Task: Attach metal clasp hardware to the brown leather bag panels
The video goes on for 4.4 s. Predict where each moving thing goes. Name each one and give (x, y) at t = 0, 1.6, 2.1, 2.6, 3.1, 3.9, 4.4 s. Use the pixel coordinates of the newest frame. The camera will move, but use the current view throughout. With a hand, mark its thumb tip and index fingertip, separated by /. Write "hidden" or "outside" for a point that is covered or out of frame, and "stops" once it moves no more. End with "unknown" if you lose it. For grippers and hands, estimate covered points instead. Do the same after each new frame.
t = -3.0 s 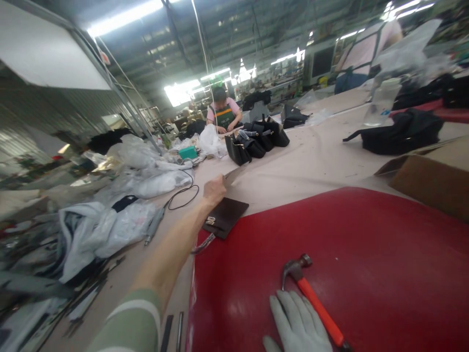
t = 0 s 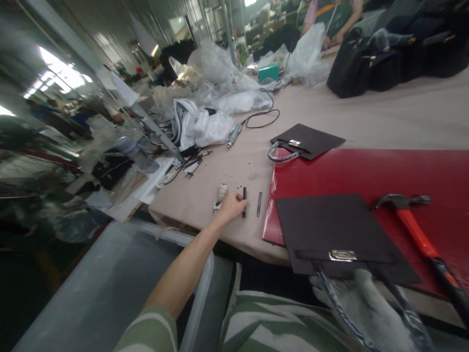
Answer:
brown leather bag panel with handle: (337, 235) hidden (335, 232) (337, 228) (335, 228) (331, 230) (329, 228)
white tape-wrapped pronged punch: (221, 197) (281, 216) (273, 219) (272, 222) (276, 222) (274, 221) (278, 226)
left hand: (247, 202)/(245, 204) (297, 224)/(294, 223) (284, 224)/(283, 224) (282, 228)/(285, 227) (291, 229)/(289, 229) (287, 227)/(285, 228) (291, 235)/(290, 231)

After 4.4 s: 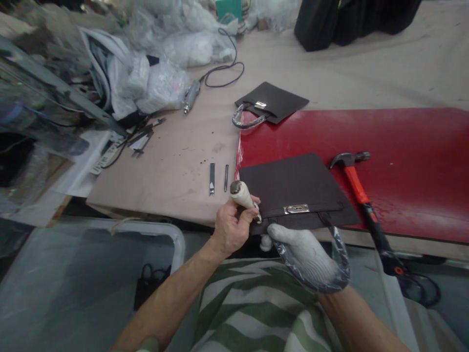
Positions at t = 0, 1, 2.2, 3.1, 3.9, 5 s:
brown leather bag panel with handle: (293, 192) (290, 177) (290, 177) (290, 177) (290, 177) (285, 191)
claw hammer with orange and black handle: (363, 200) (363, 200) (376, 235) (371, 236) hidden (379, 208)
white tape-wrapped pronged punch: (244, 198) (258, 197) (253, 197) (257, 196) (267, 196) (245, 173)
left hand: (258, 206)/(257, 201) (264, 202)/(265, 195) (264, 203)/(263, 197) (265, 202)/(266, 193) (265, 203)/(271, 199) (265, 178)/(258, 177)
right hand: (268, 224)/(270, 226) (311, 252)/(312, 259) (362, 227)/(353, 238) (358, 233)/(357, 251) unknown

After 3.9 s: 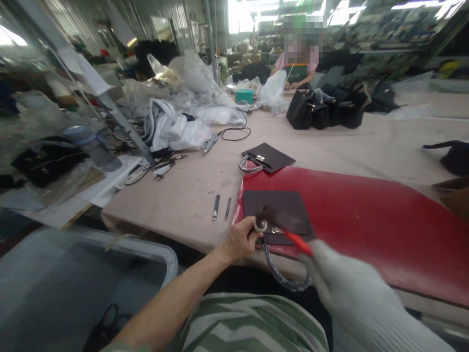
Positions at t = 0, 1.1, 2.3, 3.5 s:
brown leather bag panel with handle: (278, 211) (274, 224) (261, 227) (253, 229)
white tape-wrapped pronged punch: (260, 226) (245, 204) (266, 215) (262, 216)
left hand: (257, 231)/(263, 228) (259, 210)/(254, 209) (277, 221)/(275, 224) (275, 224)/(272, 226)

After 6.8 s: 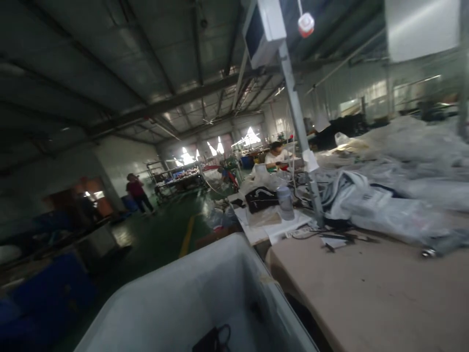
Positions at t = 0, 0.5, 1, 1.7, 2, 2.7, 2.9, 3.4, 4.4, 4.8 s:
white tape-wrapped pronged punch: hidden hidden (389, 307) (371, 321) stops

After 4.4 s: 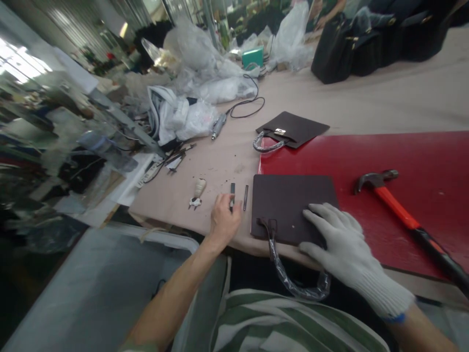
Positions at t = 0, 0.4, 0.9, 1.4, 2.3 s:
brown leather bag panel with handle: (293, 207) (293, 207) (293, 207) (293, 208) (294, 218)
flat dark metal chisel punch: (232, 195) (232, 196) (252, 195) (276, 206) (278, 221)
left hand: (236, 201)/(236, 197) (236, 199)/(231, 200) (261, 199)/(251, 197) (285, 210)/(277, 206) (287, 220)/(276, 217)
right hand: (305, 238)/(304, 213) (304, 238)/(304, 213) (305, 241)/(304, 214) (307, 243)/(302, 217) (304, 274)/(292, 268)

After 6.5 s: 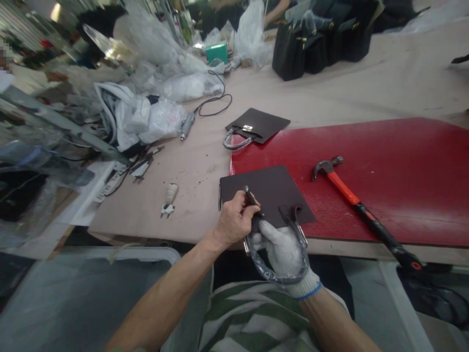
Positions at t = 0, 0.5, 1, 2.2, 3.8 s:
brown leather bag panel with handle: (265, 199) (263, 201) (260, 199) (260, 199) (266, 212)
claw hammer with orange and black handle: (357, 203) (357, 203) (357, 203) (335, 250) (342, 221)
flat dark metal chisel punch: (254, 201) (256, 210) (259, 214) hidden (252, 218)
left hand: (255, 206)/(255, 203) (259, 216)/(259, 214) (261, 221)/(262, 217) (261, 221)/(264, 216) (261, 220)/(257, 220)
right hand: (258, 221)/(252, 231) (260, 232)/(259, 247) (343, 227)/(347, 220) (333, 256)/(352, 265) (265, 242)/(264, 265)

